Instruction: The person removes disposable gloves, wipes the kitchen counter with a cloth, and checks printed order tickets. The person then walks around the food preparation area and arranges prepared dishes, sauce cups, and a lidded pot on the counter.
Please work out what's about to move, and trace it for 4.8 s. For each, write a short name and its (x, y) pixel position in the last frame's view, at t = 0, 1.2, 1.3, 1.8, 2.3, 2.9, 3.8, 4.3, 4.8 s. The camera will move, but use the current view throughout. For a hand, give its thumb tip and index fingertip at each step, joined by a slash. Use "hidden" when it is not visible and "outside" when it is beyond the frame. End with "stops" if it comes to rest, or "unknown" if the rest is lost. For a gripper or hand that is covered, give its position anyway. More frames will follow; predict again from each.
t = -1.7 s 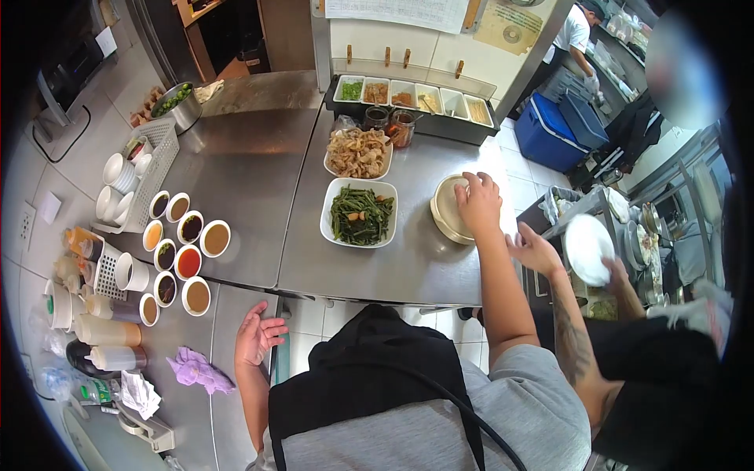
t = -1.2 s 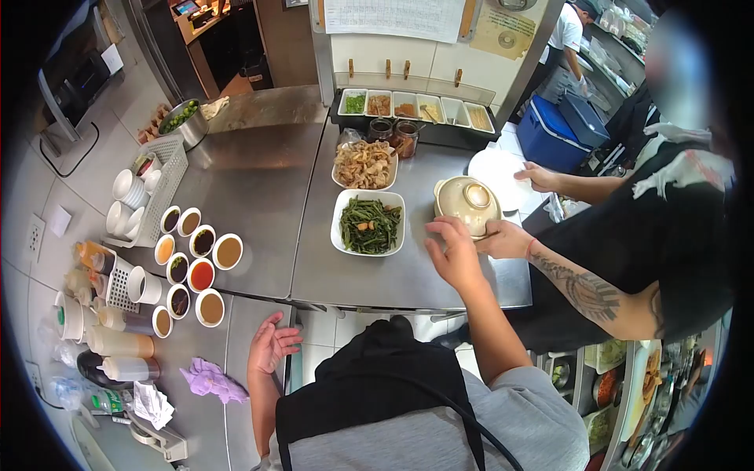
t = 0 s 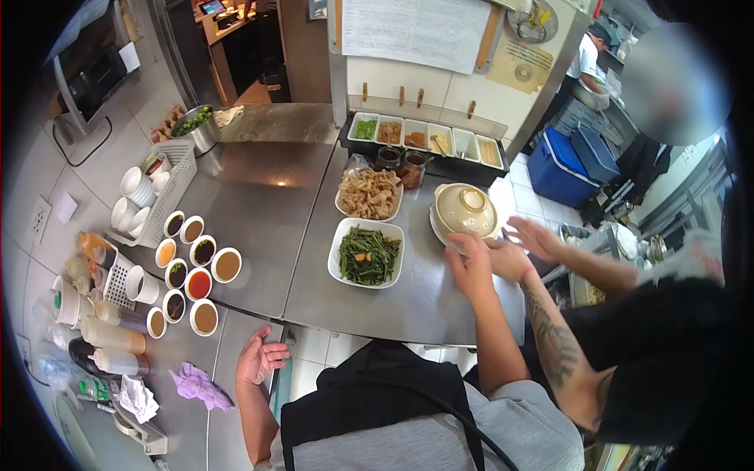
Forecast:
beige lidded clay pot: (465, 211) (465, 210) (465, 209) (466, 210) (460, 224) (464, 256) (446, 221) (442, 217) (440, 216)
round white plate: (462, 223) (461, 221) (460, 221) (461, 221) (455, 233) (453, 261) (442, 228) (438, 224) (435, 222)
purple cloth: (200, 386) (191, 373) (193, 376) (194, 376) (244, 345) (439, 268) (332, 333) (252, 376) (180, 438)
left hand: (255, 335)/(269, 329) (210, 371)/(201, 369) (216, 370)/(206, 368) (213, 384)/(194, 382) (245, 352)/(239, 350) (436, 269)/(430, 264) (319, 324)/(322, 324) (228, 365)/(234, 365) (174, 425)/(170, 424)
right hand: (452, 250)/(455, 237) (495, 218)/(491, 211) (494, 216)/(491, 210) (495, 215)/(488, 209) (492, 223)/(482, 217) (492, 251)/(487, 241) (476, 224)/(471, 219) (476, 219)/(474, 217) (424, 243)/(425, 232)

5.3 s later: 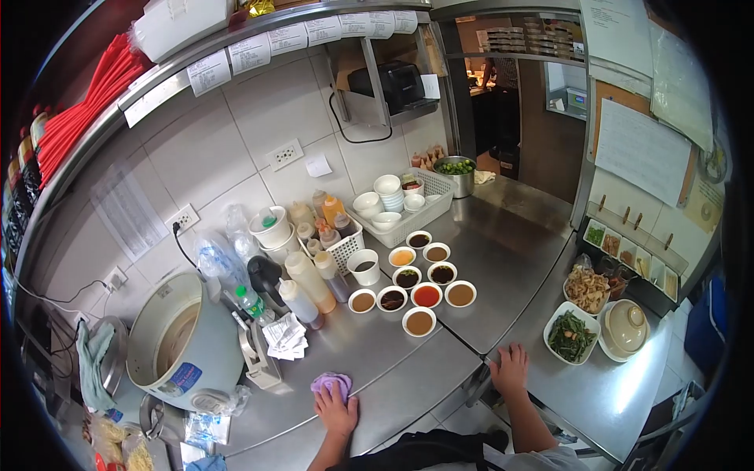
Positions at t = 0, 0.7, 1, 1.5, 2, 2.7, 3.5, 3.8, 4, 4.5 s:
right hand: (493, 365)/(502, 350) (482, 340)/(488, 324) (483, 342)/(488, 328) unknown

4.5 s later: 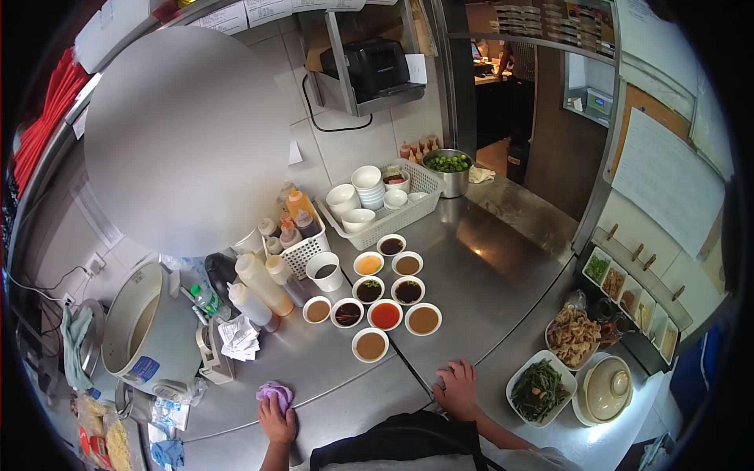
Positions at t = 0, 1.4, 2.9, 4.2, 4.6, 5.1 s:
purple cloth: (275, 396) (271, 396) (280, 396) (284, 372) (369, 431) (281, 382)
left hand: (291, 412)/(273, 394) (290, 412)/(273, 393) (289, 411)/(272, 395) (286, 382)/(274, 369) (335, 436)/(343, 431) (301, 398)/(287, 380)
right hand: (436, 387)/(440, 374) (438, 387)/(441, 374) (435, 388)/(437, 374) (436, 382)/(437, 371) (434, 382)/(435, 373) (574, 399)/(588, 389)

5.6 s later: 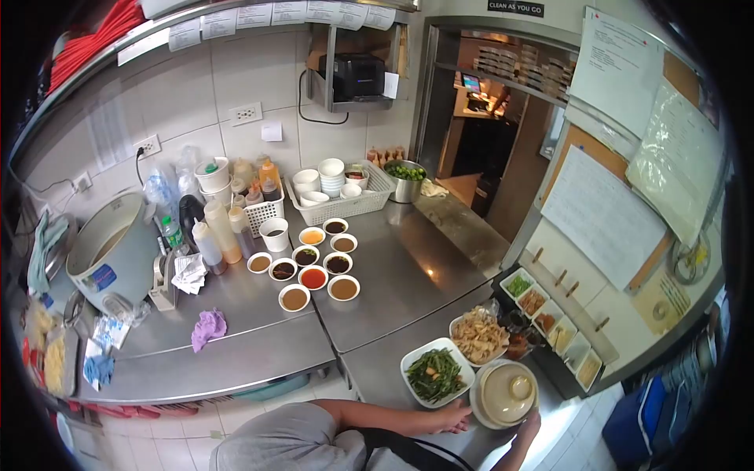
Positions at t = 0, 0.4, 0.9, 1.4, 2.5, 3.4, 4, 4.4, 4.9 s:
beige lidded clay pot: (508, 392) (508, 390) (508, 403) (488, 408) (241, 313) (234, 305) stops
round white plate: (502, 396) (503, 393) (502, 405) (485, 403) (244, 318) (237, 313) stops
left hand: (470, 409)/(465, 403) (482, 402)/(478, 385) (477, 410)/(477, 391) (439, 414)/(443, 386) (218, 322)/(218, 312) (216, 327)/(215, 318) (246, 394)/(251, 402) (226, 410)/(225, 409) (224, 404)/(223, 401)
right hand: (537, 409)/(527, 410) (539, 397)/(533, 401) (536, 408)/(531, 405) (525, 421)/(522, 412) (267, 301)/(273, 307) (241, 320)/(250, 313) (271, 348)/(275, 355) (273, 355)/(279, 363) (280, 363)/(287, 370)

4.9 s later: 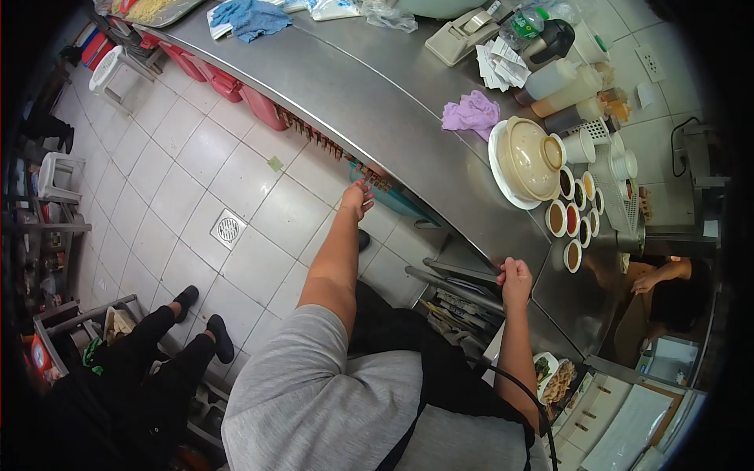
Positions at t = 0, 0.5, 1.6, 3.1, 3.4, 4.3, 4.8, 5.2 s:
wooden clothespin: (366, 180) (361, 177) (588, 201) (558, 195) stops
pale wooden clothespin: hidden hidden (624, 310) (593, 319) (618, 374) (556, 461) hidden hidden
left hand: (366, 185)/(364, 180) (357, 180)/(356, 184) (486, 232)/(502, 208) (490, 233)/(503, 216) (495, 236)/(503, 216) (492, 224)/(501, 208) (500, 232)/(503, 216) (511, 244)/(515, 207)
right hand: (509, 258)/(505, 268) (509, 255)/(502, 263) (594, 204)/(595, 203) (581, 323)/(580, 325) (609, 383)/(610, 383) (560, 465)/(561, 464) (540, 468)/(541, 470) (575, 447)/(579, 449)

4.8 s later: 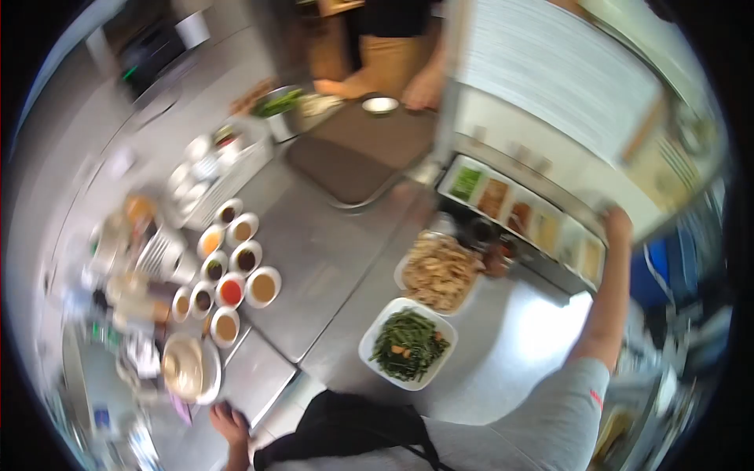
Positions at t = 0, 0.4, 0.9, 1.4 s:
left hand: (235, 412)/(225, 405) (245, 396)/(217, 393) (285, 421)/(273, 399) outside
right hand: (604, 218)/(609, 213) (574, 179)/(581, 164) (285, 288)/(269, 274) (197, 446)/(191, 438)

